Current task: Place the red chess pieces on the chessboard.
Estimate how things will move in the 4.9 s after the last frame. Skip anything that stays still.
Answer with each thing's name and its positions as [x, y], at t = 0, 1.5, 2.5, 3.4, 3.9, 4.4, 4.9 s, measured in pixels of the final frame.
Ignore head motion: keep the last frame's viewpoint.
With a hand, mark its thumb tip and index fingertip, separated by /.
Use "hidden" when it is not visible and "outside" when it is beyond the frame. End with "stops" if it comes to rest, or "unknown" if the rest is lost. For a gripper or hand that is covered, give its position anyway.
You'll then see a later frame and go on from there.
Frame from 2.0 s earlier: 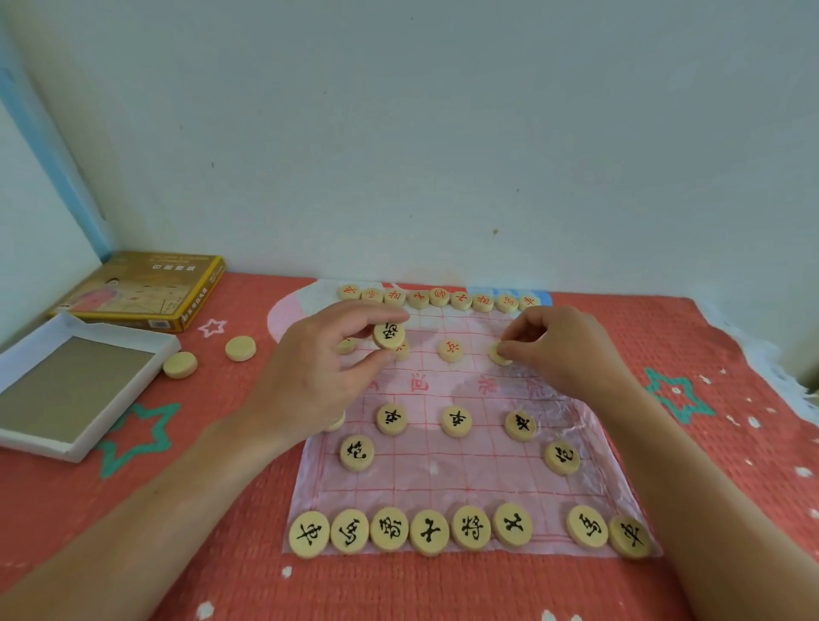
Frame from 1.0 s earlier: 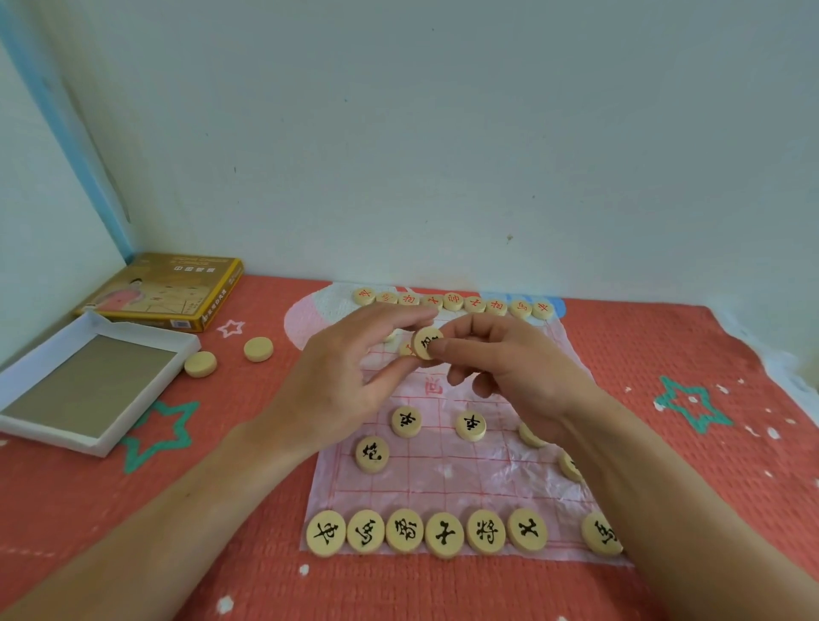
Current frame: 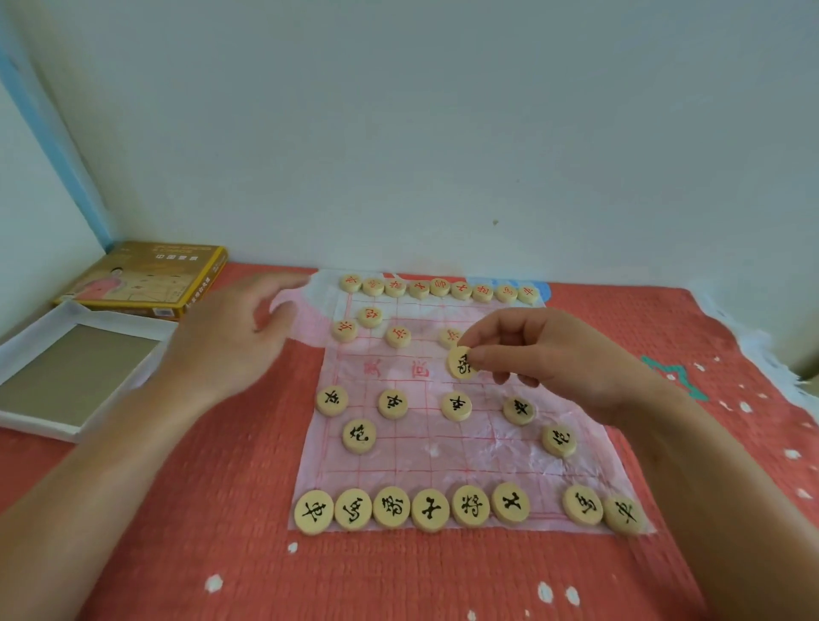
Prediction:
round wooden chess piece with black elephant character: [462, 362] [556, 512] stops
round wooden chess piece with black soldier character: [248, 336] [248, 336] [248, 336] [310, 299] [377, 286] [442, 295] [549, 339]
round wooden chess piece with red soldier character: [189, 352] [189, 352] [189, 352] [245, 310] [283, 282] [358, 288] [388, 314]
left hand: [295, 299]/[311, 275] [277, 329]/[296, 316] [180, 329]/[203, 279] [217, 329]/[226, 321] [277, 259]/[304, 261] [364, 309]/[371, 274] [394, 331]/[400, 296]
right hand: [470, 358]/[462, 356] [541, 453]/[542, 447] [252, 332]/[237, 308] [322, 302]/[300, 291] [382, 293]/[374, 276] [437, 316]/[432, 285] [551, 352]/[545, 329]

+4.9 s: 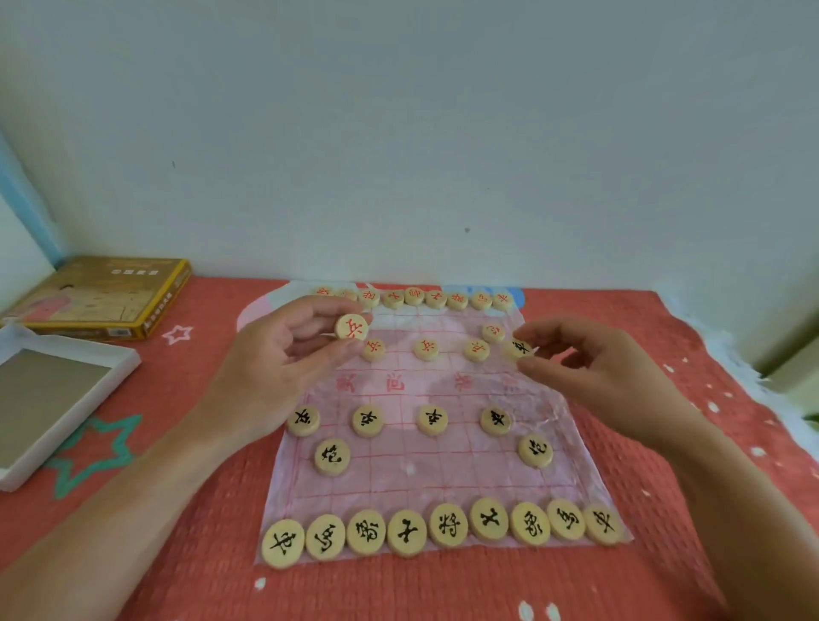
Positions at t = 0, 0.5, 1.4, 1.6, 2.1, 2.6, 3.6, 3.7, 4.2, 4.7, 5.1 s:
round wooden chess piece with black soldier character: [520, 347] [554, 412] stops
round wooden chess piece with red soldier character: [352, 329] [355, 333] [349, 334] [339, 322] [361, 296] [457, 329] [523, 347] stops
left hand: [361, 345]/[367, 309] [365, 353]/[370, 316] [354, 348]/[360, 307] [345, 336]/[352, 299] [362, 305]/[367, 281] [462, 341]/[469, 298] [320, 306]/[334, 292] [322, 307]/[334, 291] [315, 308]/[332, 295] [291, 303]/[307, 287] [191, 335]/[207, 306]
right hand: [522, 360]/[516, 337] [555, 425]/[556, 407] [568, 414]/[565, 414] [568, 405]/[563, 407] [561, 346]/[550, 348] [463, 325]/[465, 326] [520, 344]/[524, 346] [516, 348]/[523, 349] [520, 345]/[536, 351] [533, 331]/[548, 342] [428, 314]/[440, 324]

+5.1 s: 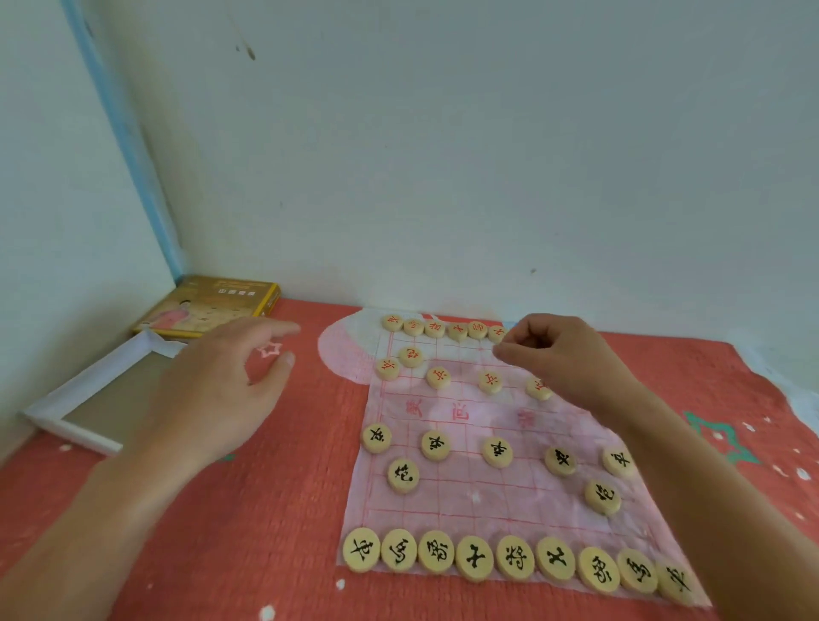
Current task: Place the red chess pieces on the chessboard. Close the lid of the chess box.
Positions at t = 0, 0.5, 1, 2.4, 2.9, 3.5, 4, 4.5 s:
yellow chess box lid: [211, 306] [211, 306] [200, 310] [267, 304] [260, 349] [263, 353] [268, 367] [267, 361]
white cardboard box tray: [113, 394] [113, 394] [141, 397] [263, 367] [256, 398] [259, 403] hidden hidden
left hand: [290, 351]/[304, 326] [187, 401]/[175, 390] [113, 408]/[103, 372] [284, 416]/[239, 317] [194, 334]/[204, 324] [193, 348]/[206, 329] [211, 364]/[223, 343] [247, 406]/[235, 340]
right hand: [495, 348]/[505, 358] [276, 329]/[272, 322] [215, 346]/[214, 312] [308, 323]/[301, 296] [288, 391]/[290, 373] [281, 399]/[278, 374] [288, 436]/[281, 401] [297, 420]/[289, 389]

